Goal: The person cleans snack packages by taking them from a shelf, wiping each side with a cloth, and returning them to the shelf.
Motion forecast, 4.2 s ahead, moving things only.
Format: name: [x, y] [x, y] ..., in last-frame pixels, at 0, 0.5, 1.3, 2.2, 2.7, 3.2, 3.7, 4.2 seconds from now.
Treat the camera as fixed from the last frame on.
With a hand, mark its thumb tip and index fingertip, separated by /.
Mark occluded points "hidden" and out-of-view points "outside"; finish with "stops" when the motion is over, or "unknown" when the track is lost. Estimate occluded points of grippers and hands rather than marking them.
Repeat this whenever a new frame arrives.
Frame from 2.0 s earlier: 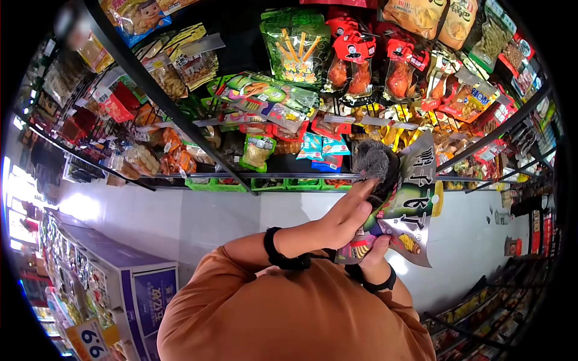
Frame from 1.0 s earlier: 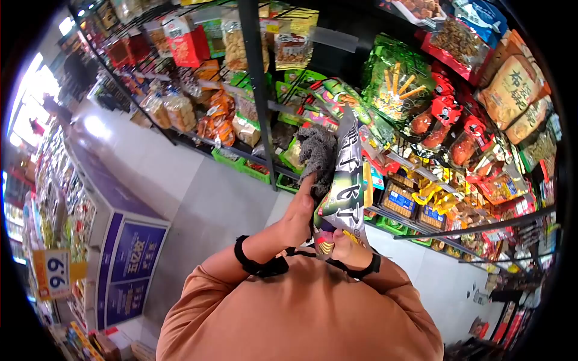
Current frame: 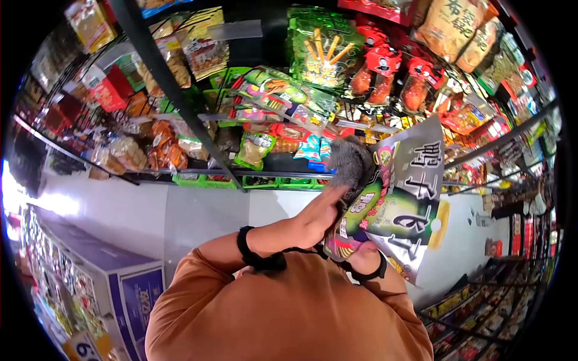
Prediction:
silver and green snack bag: [390, 204] [346, 174] [351, 190] [386, 198] [330, 189] [350, 152] [321, 151] [299, 130]
gray cleaning cloth: [351, 164] [295, 178] [303, 156] [364, 169] [296, 173] [292, 155] [276, 153] [261, 128]
left hand: [329, 205]/[345, 190] [303, 224]/[307, 188] [285, 203]/[304, 178] [352, 213]/[361, 191] [302, 229]/[299, 176] [306, 210]/[314, 172] [266, 194]/[285, 174] [261, 169]/[283, 139]
right hand: [342, 225]/[332, 208] [337, 211]/[314, 197] [336, 227]/[292, 200] [383, 232]/[343, 209] [302, 224]/[317, 169] [328, 186]/[309, 163] [336, 193]/[316, 152] [277, 169]/[294, 136]

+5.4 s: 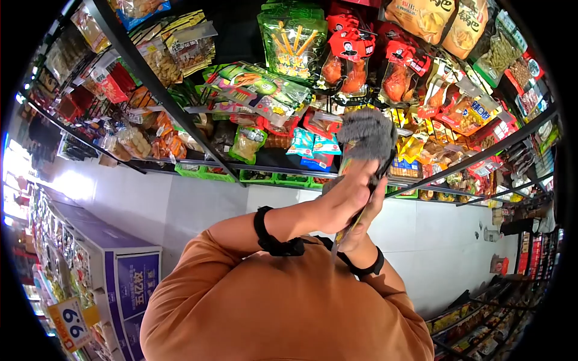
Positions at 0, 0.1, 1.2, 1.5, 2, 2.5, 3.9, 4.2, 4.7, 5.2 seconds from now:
silver and green snack bag: [372, 190] [371, 201] [168, 174] [207, 144] [244, 184] [352, 216] [219, 175] [174, 168] [241, 122] [220, 148]
gray cleaning cloth: [367, 137] [365, 152] [198, 116] [227, 153] [269, 113] [350, 150] [209, 97] [209, 127] [211, 159] [227, 204]
left hand: [360, 193]/[376, 166] [358, 207]/[377, 181] [197, 187]/[207, 135] [211, 207]/[237, 189] [255, 127]/[270, 115] [348, 186]/[359, 167] [214, 122]/[223, 104] [236, 141]/[252, 136] [213, 138]/[226, 136] [206, 137]/[232, 129]
right hand: [354, 223]/[387, 174] [363, 221]/[392, 171] [168, 196]/[175, 148] [238, 164]/[238, 136] [252, 218]/[255, 161] [368, 201]/[366, 160] [225, 125]/[235, 107] [193, 129]/[191, 110] [262, 117]/[272, 111] [229, 180]/[209, 145]

